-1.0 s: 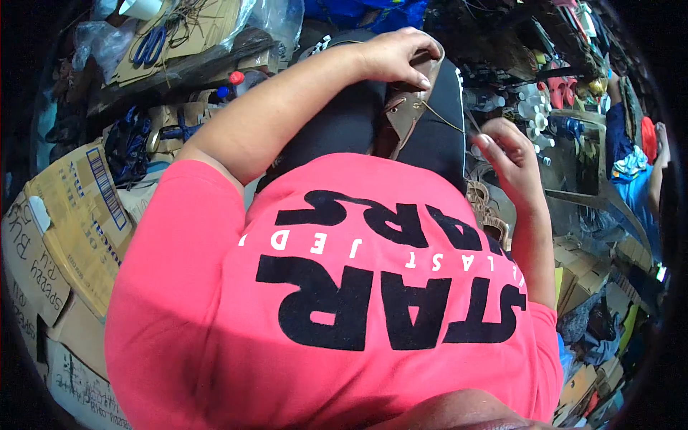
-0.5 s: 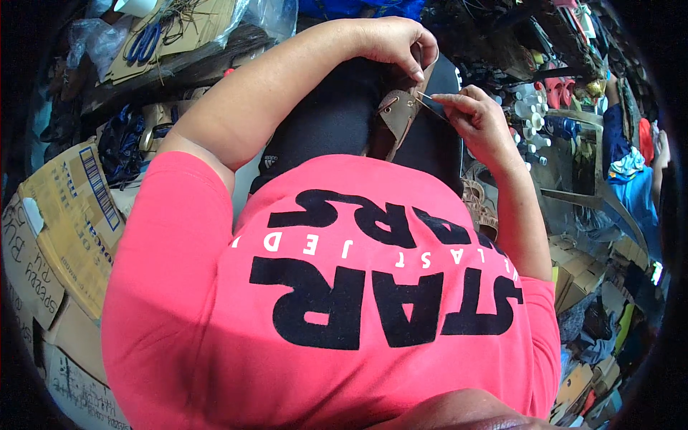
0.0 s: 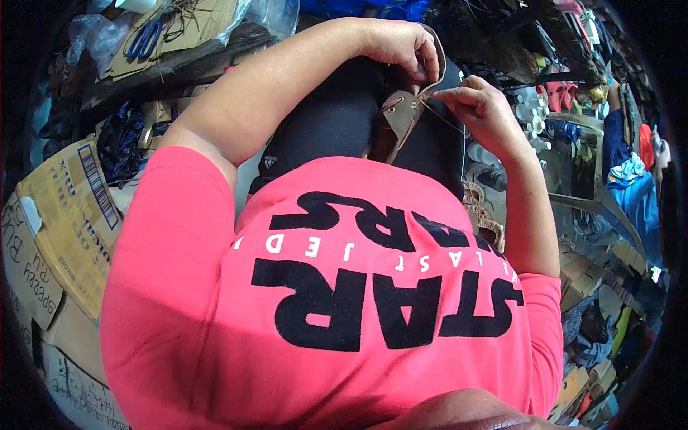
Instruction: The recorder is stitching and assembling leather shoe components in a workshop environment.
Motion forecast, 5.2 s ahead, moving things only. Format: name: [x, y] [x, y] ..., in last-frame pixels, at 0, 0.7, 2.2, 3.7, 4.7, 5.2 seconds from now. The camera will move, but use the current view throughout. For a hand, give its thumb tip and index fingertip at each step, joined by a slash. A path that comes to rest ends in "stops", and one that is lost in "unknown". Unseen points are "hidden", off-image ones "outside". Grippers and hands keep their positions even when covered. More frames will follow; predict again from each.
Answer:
tan stitching thread with needles: [439, 114] [440, 113] [367, 69] [426, 105] [420, 101] [433, 105]
left hand: [418, 82]/[430, 83] [409, 91]/[433, 82] [290, 36]/[321, 29] [392, 88]/[404, 88] [388, 90]/[388, 83] [399, 90]/[397, 87]
right hand: [453, 106]/[439, 95] [448, 108]/[431, 94] [436, 118]/[423, 100] [441, 111]/[422, 95] [428, 102]/[434, 101] [466, 96]/[473, 97]

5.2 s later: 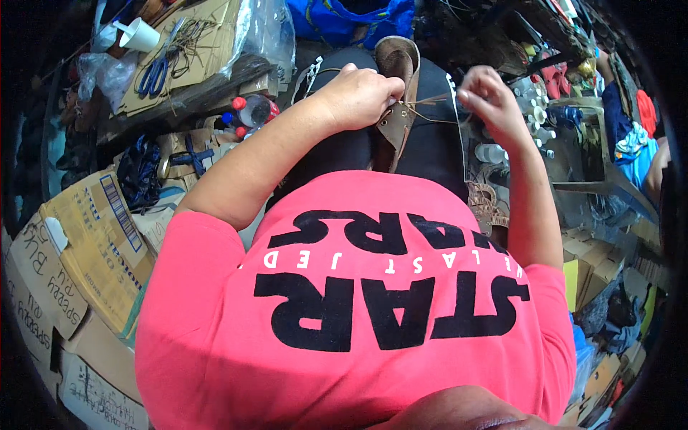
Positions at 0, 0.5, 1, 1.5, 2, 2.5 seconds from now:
tan stitching thread with needles: [427, 111] [412, 108] [399, 100] [400, 101] [411, 102] [395, 99]
left hand: [393, 101]/[391, 99] [382, 99]/[382, 99] [328, 51]/[333, 57] [108, 69]/[104, 68] [349, 100]/[345, 84] [153, 69]/[151, 71]
right hand: [457, 97]/[464, 97] [426, 106]/[425, 104] [504, 51]/[490, 48] [566, 176]/[568, 169] [449, 129]/[453, 116] [515, 143]/[515, 142]

